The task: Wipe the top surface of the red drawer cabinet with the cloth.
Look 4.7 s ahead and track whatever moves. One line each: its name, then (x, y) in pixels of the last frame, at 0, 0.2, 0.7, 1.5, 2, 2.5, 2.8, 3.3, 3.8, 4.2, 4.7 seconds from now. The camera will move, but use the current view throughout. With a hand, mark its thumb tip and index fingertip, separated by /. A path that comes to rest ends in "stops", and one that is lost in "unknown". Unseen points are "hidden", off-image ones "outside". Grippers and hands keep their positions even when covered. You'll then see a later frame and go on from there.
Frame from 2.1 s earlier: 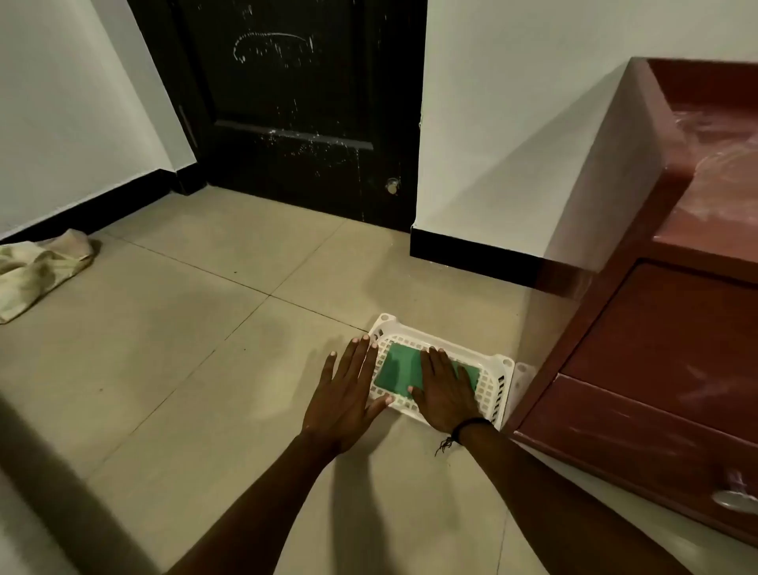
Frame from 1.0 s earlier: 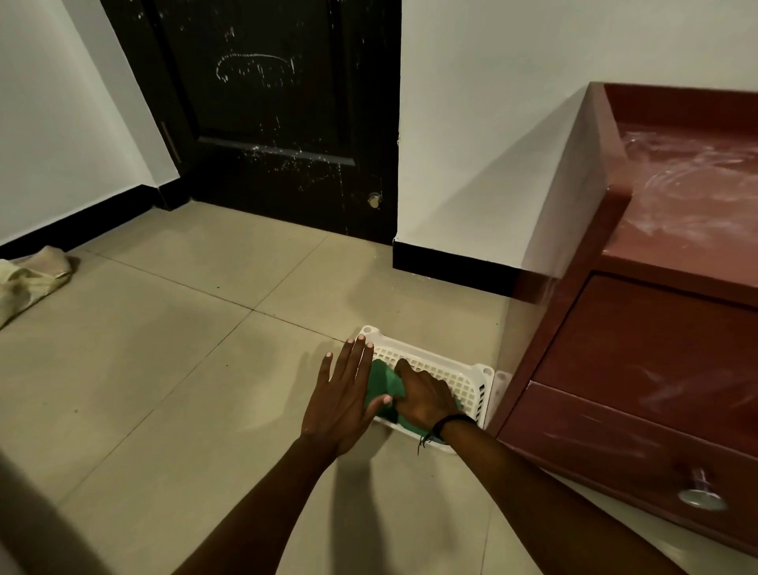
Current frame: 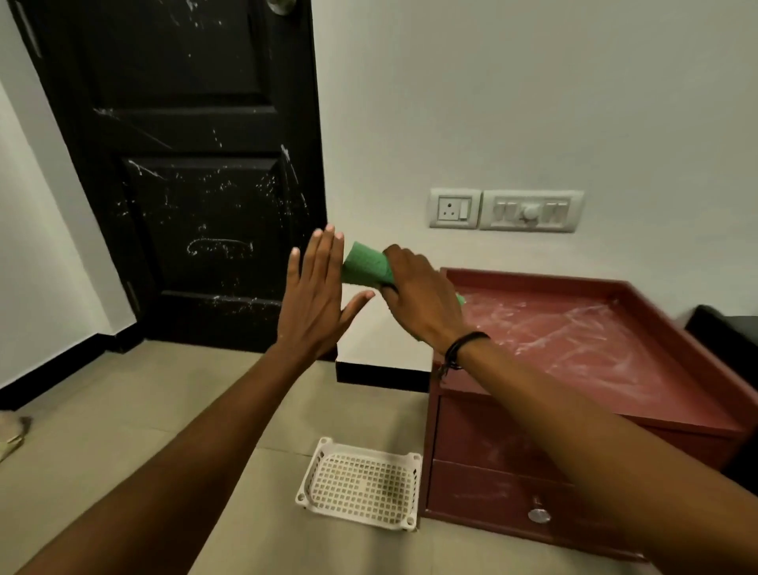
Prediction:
green cloth: (391, 275) (446, 232) (565, 277) (507, 318) (500, 354) (502, 365) (500, 359) (481, 302) (483, 308) (495, 355) (502, 369)
left hand: (372, 285)/(337, 233) (411, 251)/(377, 189) (494, 291)/(468, 234) (443, 321)/(434, 289) (450, 331)/(446, 309) (443, 341)/(444, 324) (452, 337)/(444, 318) (446, 327)/(446, 300) (456, 317)/(452, 301) (469, 316)/(452, 311) (491, 314)/(482, 288)
right hand: (387, 281)/(393, 258) (447, 243)/(459, 218) (577, 275)/(578, 255) (512, 332)/(506, 315) (478, 363)/(473, 354) (474, 375)/(468, 350) (474, 365)/(465, 345) (461, 306)/(456, 299) (465, 315)/(458, 311) (469, 370)/(456, 361) (487, 380)/(470, 360)

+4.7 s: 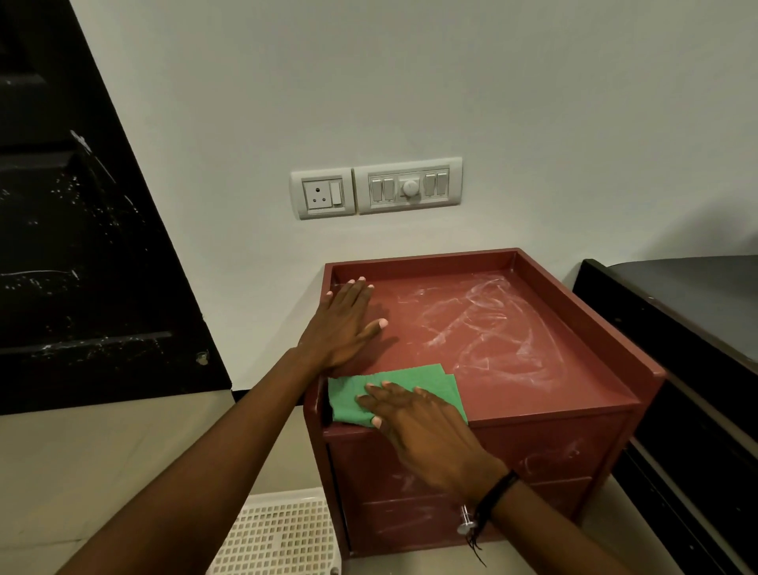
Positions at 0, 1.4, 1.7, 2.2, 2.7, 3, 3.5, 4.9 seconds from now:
green cloth: (397, 391) (448, 352) (470, 386) (485, 333) (479, 279) (495, 301) (548, 390) (509, 304)
left hand: (381, 318)/(369, 285) (385, 336)/(376, 334) (400, 346)/(381, 337) (434, 323)/(420, 314) stops
right hand: (378, 413)/(358, 388) (423, 366)/(414, 354) (444, 406)/(428, 383) (460, 340)/(452, 326) (464, 281)/(467, 280) (478, 304)/(478, 301) (527, 401)/(505, 382) (489, 311)/(492, 304)

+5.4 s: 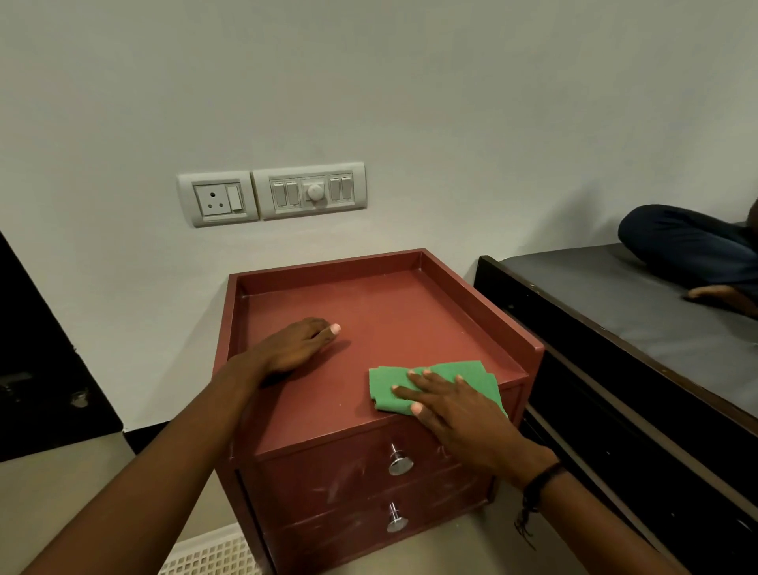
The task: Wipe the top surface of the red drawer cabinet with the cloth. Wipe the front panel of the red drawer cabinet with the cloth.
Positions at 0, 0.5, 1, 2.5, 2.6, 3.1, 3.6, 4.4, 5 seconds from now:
green cloth: (434, 384) (406, 320) (384, 304) (466, 395) (459, 413) (394, 457) (383, 467) (382, 471) (404, 455)
left hand: (341, 324)/(333, 326) (335, 313)/(331, 330) (328, 310)/(330, 311) (341, 455)/(348, 397) (331, 453)/(347, 403) (323, 461)/(352, 422) (335, 473)/(351, 421) (323, 477)/(350, 426) (318, 482)/(348, 429)
right hand: (414, 402)/(395, 382) (389, 320)/(388, 308) (367, 308)/(369, 302) (465, 428)/(455, 384) (465, 447)/(463, 402) (394, 507)/(411, 456) (370, 510)/(391, 464) (365, 507)/(391, 468) (379, 476)/(416, 451)

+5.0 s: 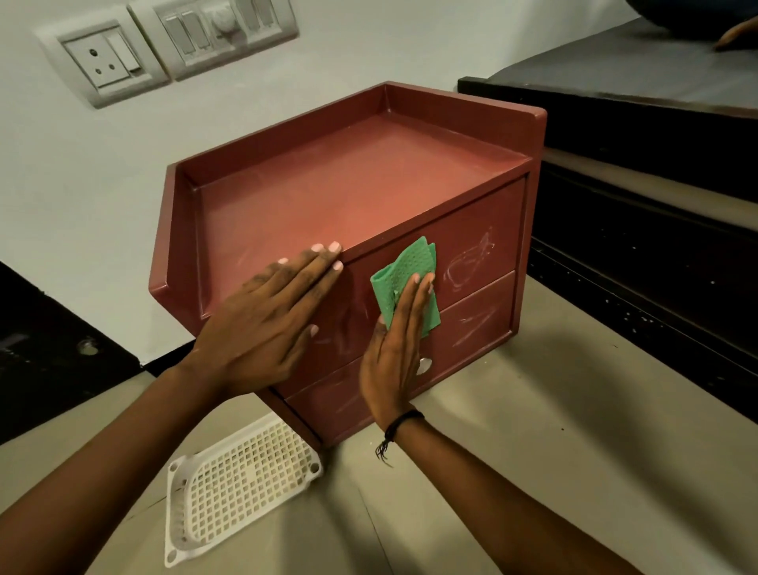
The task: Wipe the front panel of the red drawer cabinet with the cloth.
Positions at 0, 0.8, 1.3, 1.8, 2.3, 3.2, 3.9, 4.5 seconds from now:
green cloth: (406, 286) (322, 351) (346, 317) (363, 332) (321, 367) (441, 283) (435, 304) (500, 250)
left hand: (313, 324)/(330, 261) (293, 361)/(312, 275) (291, 357)/(311, 272) (290, 358)/(311, 274) (292, 355)/(313, 272) (424, 305)/(430, 217) (424, 301)/(432, 216) (406, 296)/(421, 222)
right hand: (385, 314)/(417, 278) (281, 385)/(307, 339) (303, 354)/(336, 318) (343, 361)/(373, 327) (301, 398)/(321, 357) (417, 323)/(438, 276) (408, 333)/(430, 296) (472, 273)/(502, 245)

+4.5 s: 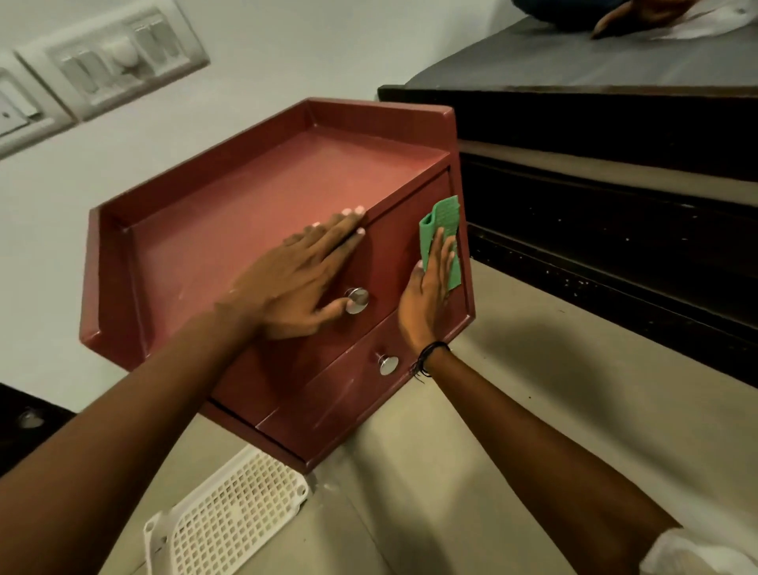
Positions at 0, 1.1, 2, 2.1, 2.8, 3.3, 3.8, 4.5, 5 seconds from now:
green cloth: (441, 241) (394, 343) (368, 360) (368, 362) (357, 390) (315, 416) (359, 367) (418, 319) (449, 298)
left hand: (355, 299)/(358, 226) (300, 399)/(306, 325) (310, 398)/(315, 329) (311, 399)/(315, 329) (312, 401)/(314, 329) (312, 400)/(314, 330) (313, 398)/(314, 330) (372, 380)/(370, 324) (371, 377)/(370, 319)
right hand: (420, 267)/(442, 237) (373, 371)/(403, 348) (347, 388)/(371, 361) (347, 386)/(371, 360) (337, 404)/(364, 387) (283, 447)/(307, 419) (338, 395)/(359, 371) (399, 343)/(416, 320) (423, 322)/(442, 305)

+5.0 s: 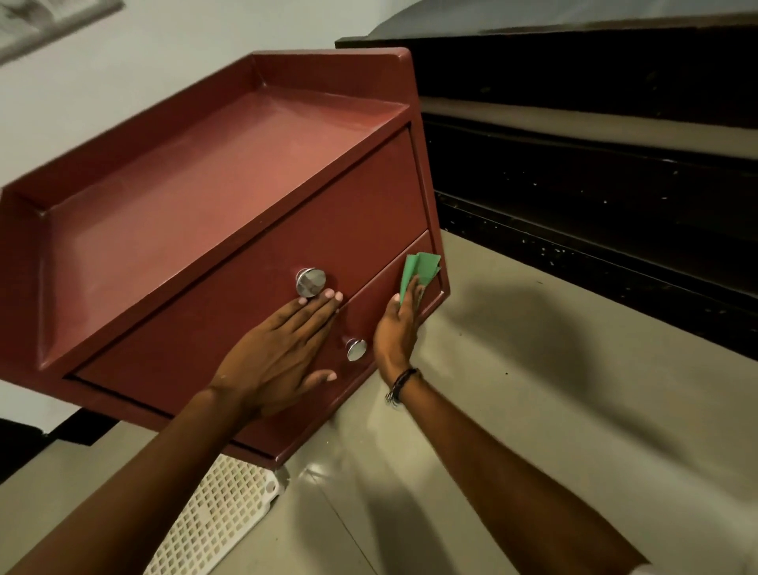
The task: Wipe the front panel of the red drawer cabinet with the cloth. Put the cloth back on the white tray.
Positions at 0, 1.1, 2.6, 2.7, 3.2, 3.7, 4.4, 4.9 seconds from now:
green cloth: (418, 275) (338, 323) (191, 392) (158, 422) outside (77, 573) (138, 527) (184, 519)
left hand: (334, 367)/(330, 303) (320, 362)/(318, 316) (160, 396)/(129, 337) (136, 421)/(70, 349) outside outside outside outside
right hand: (391, 303)/(411, 283) (325, 343)/(334, 315) (177, 375)/(151, 339) (149, 397)/(107, 373) outside/(15, 574) (113, 530)/(97, 544) (183, 522)/(145, 516) (185, 559)/(164, 527)

